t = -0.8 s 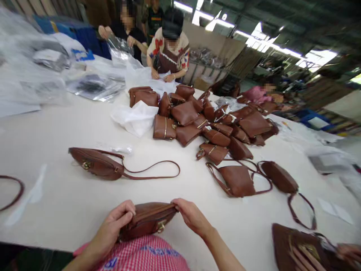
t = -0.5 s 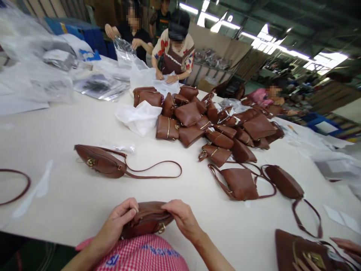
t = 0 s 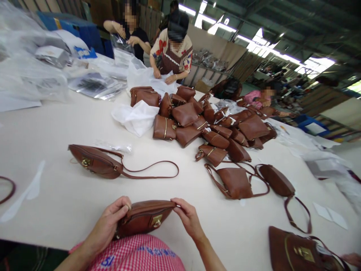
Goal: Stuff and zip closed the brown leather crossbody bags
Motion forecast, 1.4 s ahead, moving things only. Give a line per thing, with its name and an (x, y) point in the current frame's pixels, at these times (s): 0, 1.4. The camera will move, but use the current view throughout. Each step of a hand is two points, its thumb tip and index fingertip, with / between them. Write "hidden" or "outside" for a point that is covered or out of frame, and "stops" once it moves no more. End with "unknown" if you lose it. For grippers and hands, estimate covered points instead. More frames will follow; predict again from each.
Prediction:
brown leather crossbody bag: (145, 217) (151, 222)
left hand: (128, 206)/(124, 214) (134, 218)/(129, 225)
right hand: (175, 210)/(171, 203) (141, 229)/(143, 218)

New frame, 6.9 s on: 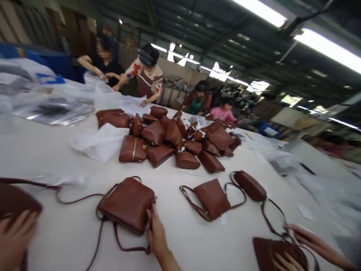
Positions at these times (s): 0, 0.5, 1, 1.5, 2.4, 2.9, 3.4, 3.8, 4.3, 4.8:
brown leather crossbody bag: (128, 205) (125, 205) (121, 205) (118, 205) (77, 220) stops
brown leather crossbody bag: (212, 199) (212, 199) (215, 199) (176, 233) (166, 231) (132, 268) outside outside (146, 270) outside
right hand: (150, 229)/(149, 209) (193, 214)/(191, 203) (216, 232)/(217, 224) outside (180, 228)/(179, 222) outside/(136, 263) outside/(155, 240) outside/(173, 251) outside outside/(184, 262)

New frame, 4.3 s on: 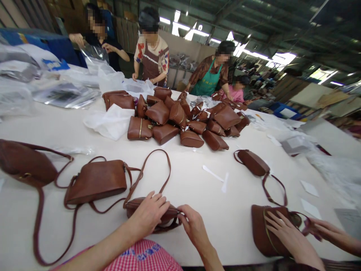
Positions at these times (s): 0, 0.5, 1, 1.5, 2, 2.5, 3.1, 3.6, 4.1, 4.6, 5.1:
brown leather crossbody bag: (152, 212) (149, 213) (139, 206) (115, 228) (113, 235) (132, 220) (132, 219) (128, 228) (139, 225) (128, 226) (137, 215)
left hand: (161, 221)/(170, 207) (178, 219)/(175, 220) (147, 209)/(150, 213) (119, 227)/(118, 231) (117, 205)/(114, 213) (125, 220)/(119, 223) (111, 230)/(116, 208) (118, 237)/(129, 208) (123, 233)/(133, 211) (97, 219)/(104, 212) (68, 231)/(74, 217)
right hand: (182, 214)/(176, 214) (179, 222)/(182, 207) (155, 243)/(151, 214) (135, 229)/(133, 204) (137, 255)/(140, 202) (155, 217)/(152, 221) (160, 216)/(159, 216) (152, 221)/(143, 216) (168, 217)/(167, 214) (130, 227)/(121, 215) (134, 217)/(127, 214)

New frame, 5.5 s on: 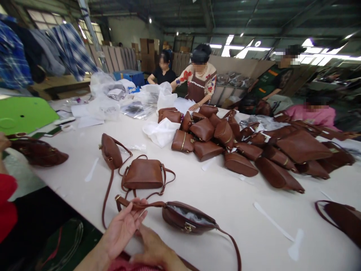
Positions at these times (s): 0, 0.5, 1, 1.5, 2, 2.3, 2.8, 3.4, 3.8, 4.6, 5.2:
brown leather crossbody bag: (188, 218) (180, 219) (172, 213) (174, 214) (171, 211) (167, 211) (180, 222) (178, 227) (176, 227) (176, 230) (175, 231)
left hand: (134, 203)/(138, 199) (147, 202)/(152, 194) (106, 249)/(110, 261) (163, 212)/(171, 216) (163, 214)/(173, 216) (159, 223)/(160, 225) (162, 224)/(167, 230) (155, 236)/(157, 229) (187, 226)/(192, 234) (191, 213)/(188, 219) (184, 208)/(190, 206)
right hand: (129, 270)/(133, 225) (153, 226)/(156, 203) (152, 216)/(152, 212) (177, 221)/(171, 214) outside/(217, 262) (204, 265)/outside (226, 247)/(225, 263) (218, 220)/(224, 232) (213, 211)/(216, 222) (202, 207)/(202, 208) (188, 199)/(192, 200)

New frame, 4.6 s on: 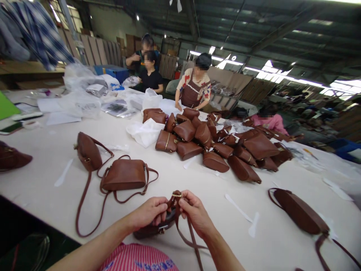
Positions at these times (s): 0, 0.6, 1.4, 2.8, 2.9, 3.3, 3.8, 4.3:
brown leather crossbody bag: (156, 224) (155, 224) (155, 226) (159, 210) (157, 212) (156, 214) (162, 210) (156, 211)
left hand: (171, 206)/(168, 213) (164, 203)/(170, 201) (163, 204)/(167, 207) (149, 187)/(151, 187) (155, 190)/(158, 189) (154, 194)/(161, 199) (155, 199)/(155, 207) (155, 187)/(157, 194)
right hand: (180, 200)/(180, 201) (169, 194)/(172, 195) (167, 190)/(162, 189) (177, 226)/(177, 232) (173, 208)/(171, 213) (165, 192)/(166, 196) (177, 190)/(170, 193) (173, 192)/(174, 202)

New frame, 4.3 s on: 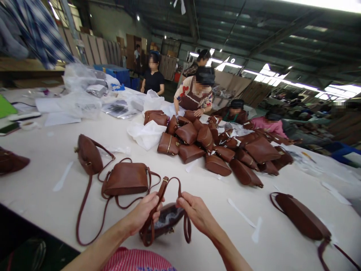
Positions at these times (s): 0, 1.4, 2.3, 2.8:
left hand: (161, 195)/(163, 202) (141, 184)/(143, 187) (140, 186)/(143, 189) (147, 199)/(155, 201)
right hand: (180, 200)/(181, 211) (197, 239)/(192, 235) (193, 242)/(195, 241) (201, 214)/(193, 215)

